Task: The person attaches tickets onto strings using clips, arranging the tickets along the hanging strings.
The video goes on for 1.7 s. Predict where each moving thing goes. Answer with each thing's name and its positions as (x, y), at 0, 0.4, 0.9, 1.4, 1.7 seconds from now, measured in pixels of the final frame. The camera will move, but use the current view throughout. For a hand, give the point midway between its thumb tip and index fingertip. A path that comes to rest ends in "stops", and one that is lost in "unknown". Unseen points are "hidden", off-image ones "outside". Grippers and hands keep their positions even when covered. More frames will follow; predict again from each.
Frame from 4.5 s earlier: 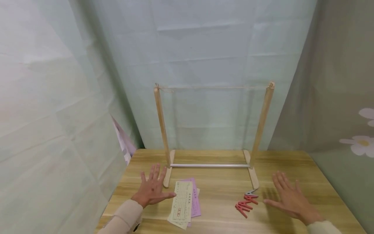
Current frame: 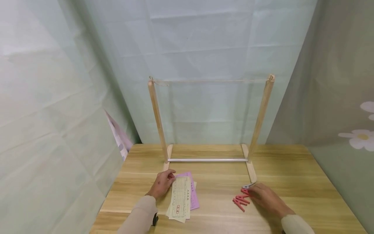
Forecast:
right hand: (243, 195) (244, 197) (245, 198) (245, 197) (248, 189)

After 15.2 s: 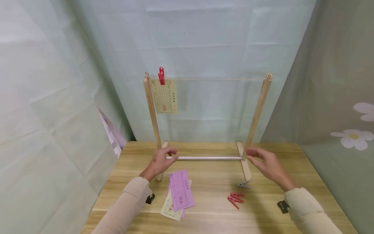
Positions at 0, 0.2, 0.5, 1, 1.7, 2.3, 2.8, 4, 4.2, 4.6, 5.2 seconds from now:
left hand: (171, 155) (171, 158) (170, 161) (171, 165) (169, 169) (169, 170) (168, 173) (167, 174) (166, 175) (167, 175) (167, 171)
right hand: (242, 155) (243, 157) (243, 160) (245, 164) (246, 169) (244, 176) (244, 181) (242, 185) (242, 185) (241, 188) (243, 185)

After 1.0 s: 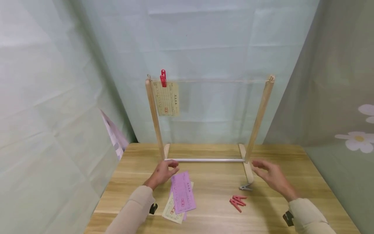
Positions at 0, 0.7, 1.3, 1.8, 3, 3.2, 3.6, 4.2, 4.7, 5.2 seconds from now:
purple ticket: (183, 192) (183, 192) (183, 192) (183, 192) (185, 192) (185, 192) (185, 191) (187, 189) (187, 182) (187, 173)
gray-blue clothespin: (246, 187) (246, 187) (246, 187) (246, 187) (245, 188) (245, 188) (246, 188) (247, 187) (254, 180) (253, 171)
left hand: (172, 167) (171, 171) (170, 172) (170, 175) (169, 176) (168, 176) (168, 177) (169, 173) (172, 170) (174, 163)
right hand: (247, 166) (248, 171) (246, 178) (246, 184) (244, 187) (244, 188) (243, 191) (245, 187) (251, 176) (251, 166)

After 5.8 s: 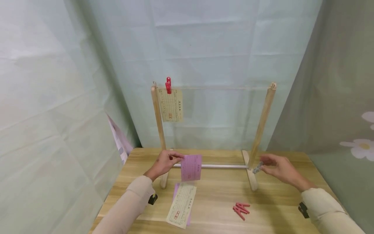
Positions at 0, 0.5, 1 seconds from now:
purple ticket: (191, 168) (191, 156) (194, 150)
gray-blue clothespin: (258, 168) (256, 158) (257, 149)
left hand: (177, 159) (176, 149) (178, 140)
right hand: (254, 163) (252, 154) (251, 145)

